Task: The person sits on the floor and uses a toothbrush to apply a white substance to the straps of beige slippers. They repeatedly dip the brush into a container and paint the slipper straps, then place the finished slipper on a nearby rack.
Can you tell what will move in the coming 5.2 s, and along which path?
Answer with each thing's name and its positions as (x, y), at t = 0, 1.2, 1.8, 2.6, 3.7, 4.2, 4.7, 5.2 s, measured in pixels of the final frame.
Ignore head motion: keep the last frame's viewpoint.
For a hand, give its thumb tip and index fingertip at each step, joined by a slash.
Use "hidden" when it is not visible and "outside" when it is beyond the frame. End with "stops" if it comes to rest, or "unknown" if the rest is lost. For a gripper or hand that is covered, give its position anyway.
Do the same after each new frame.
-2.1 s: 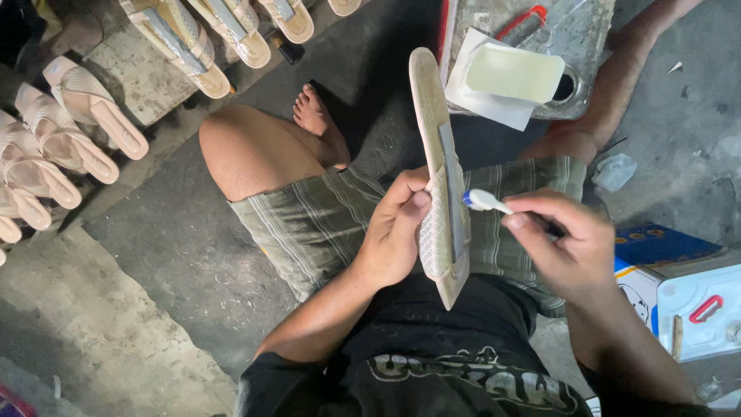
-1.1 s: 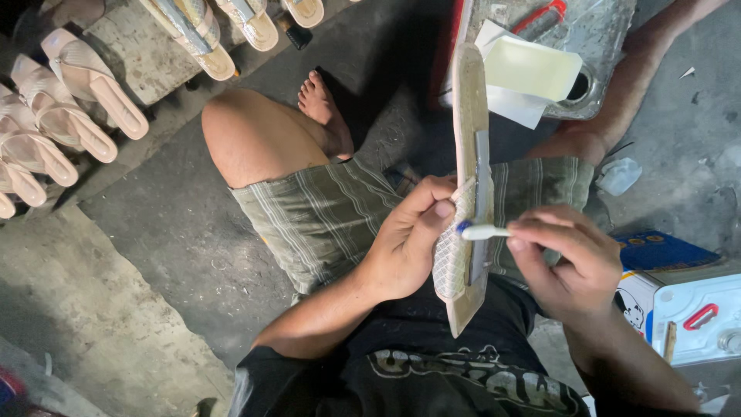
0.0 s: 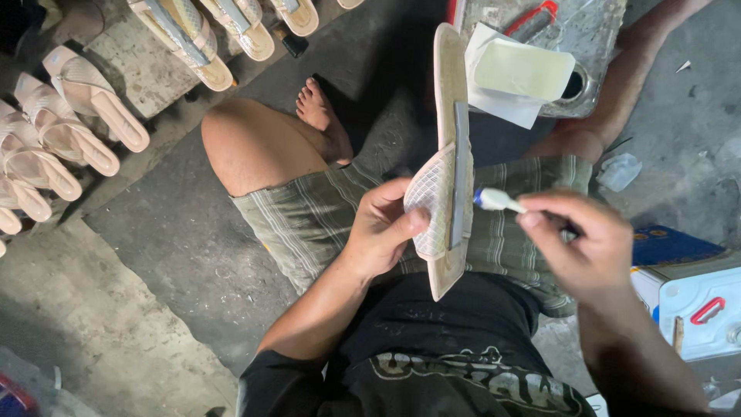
white and blue toothbrush: (523, 210) (506, 222) (548, 132) (477, 72) (504, 130) (491, 123) (484, 154) (457, 229)
beige slipper: (447, 174) (468, 182) (414, 203) (371, 173) (146, 89) (152, 81) (166, 79) (166, 79)
beige slipper: (97, 98) (97, 98) (97, 98) (97, 98) (97, 98) (97, 98) (93, 163) (350, 131)
left hand: (420, 217)/(433, 192) (436, 234)/(450, 213) (450, 262)/(447, 234) (349, 240)/(285, 171) (170, 93)/(103, 103) (169, 83)/(109, 93) (128, 198)/(116, 182) (384, 255)/(371, 232)
right hand: (526, 218)/(526, 199) (512, 222)/(515, 211) (500, 187)/(483, 143) (443, 120)/(446, 110) (504, 154)/(512, 146) (488, 142)/(499, 136) (484, 172)/(490, 154) (413, 239)/(413, 213)

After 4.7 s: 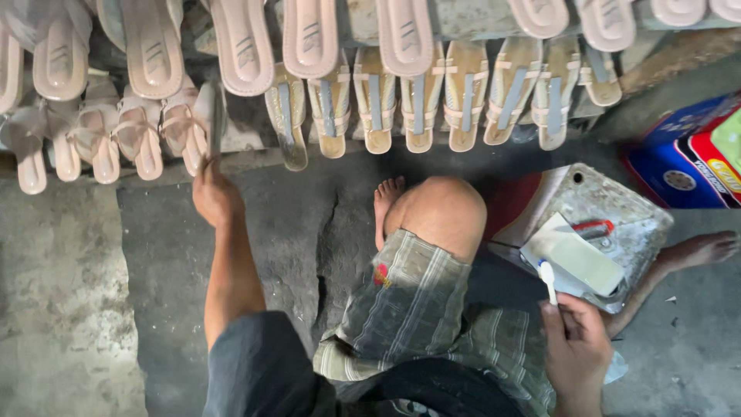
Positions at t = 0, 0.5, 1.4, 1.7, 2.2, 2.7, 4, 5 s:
white and blue toothbrush: (552, 294) (527, 344) (648, 308) (657, 324) (578, 393) (597, 396) outside (663, 335)
beige slipper: (208, 130) (488, 233) (545, 348) (550, 334) (584, 344) (586, 346) (620, 409) (521, 386)
left hand: (215, 171)/(215, 154) (460, 337)/(453, 312) (540, 383)/(527, 295) (542, 375)/(541, 296) (563, 398)/(574, 373) (566, 404)/(578, 379) outside/(600, 368) (506, 309)/(531, 320)
right hand: (548, 308)/(556, 296) (489, 335)/(494, 314) (651, 314)/(653, 302) (664, 336)/(664, 325) (581, 414)/(586, 395) (593, 405)/(607, 397) outside (663, 339)/(667, 332)

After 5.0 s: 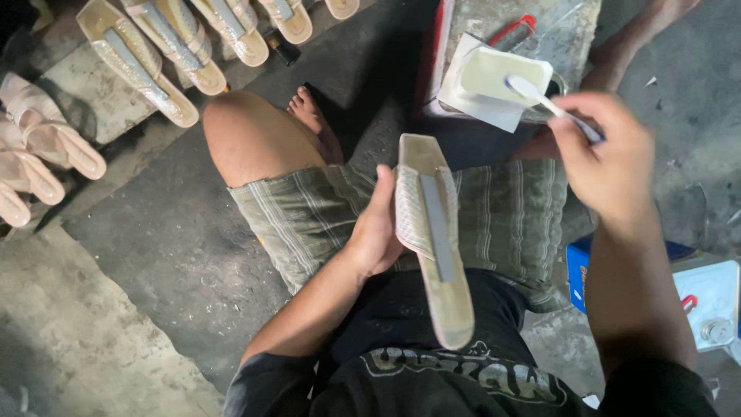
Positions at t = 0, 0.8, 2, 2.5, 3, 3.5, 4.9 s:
white and blue toothbrush: (556, 109) (510, 203) (510, 202) (499, 174) (546, 103) (560, 145) (505, 227)
beige slipper: (433, 237) (455, 232) (473, 259) (445, 255) (436, 230) (438, 217) (463, 232)
left hand: (383, 171)/(433, 167) (433, 223)/(427, 154) (455, 260)/(456, 182) (411, 234)/(427, 161) (404, 208)/(424, 158) (416, 209)/(400, 139) (449, 236)/(427, 156)
right hand: (556, 114)/(558, 104) (517, 210)/(515, 195) (524, 208)/(523, 191) (505, 180)/(509, 163) (554, 110)/(554, 102) (571, 153)/(565, 143) (511, 227)/(513, 214)

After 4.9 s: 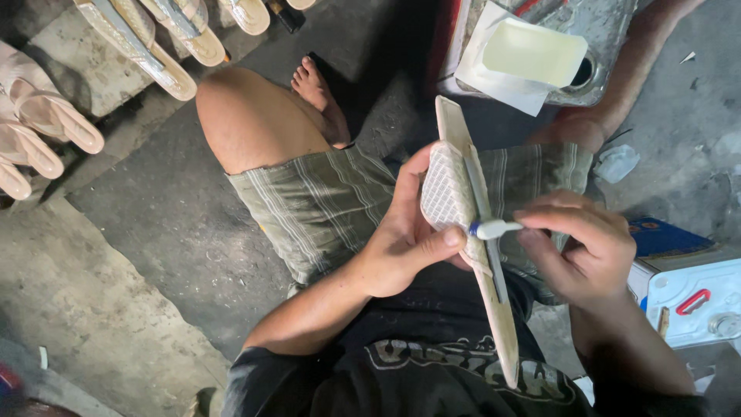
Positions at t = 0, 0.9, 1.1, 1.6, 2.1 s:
white and blue toothbrush: (518, 226) (533, 242) (540, 265) (633, 242) (596, 97)
beige slipper: (472, 232) (456, 202) (450, 196) (492, 156) (453, 152)
left hand: (458, 237)/(437, 148) (452, 209)/(414, 127) (441, 191)/(404, 116) (471, 214)/(432, 127) (461, 203)/(424, 124)
right hand: (524, 226)/(527, 213) (541, 242)/(545, 230) (539, 259)/(547, 246) (563, 214)/(590, 216) (594, 106)/(614, 87)

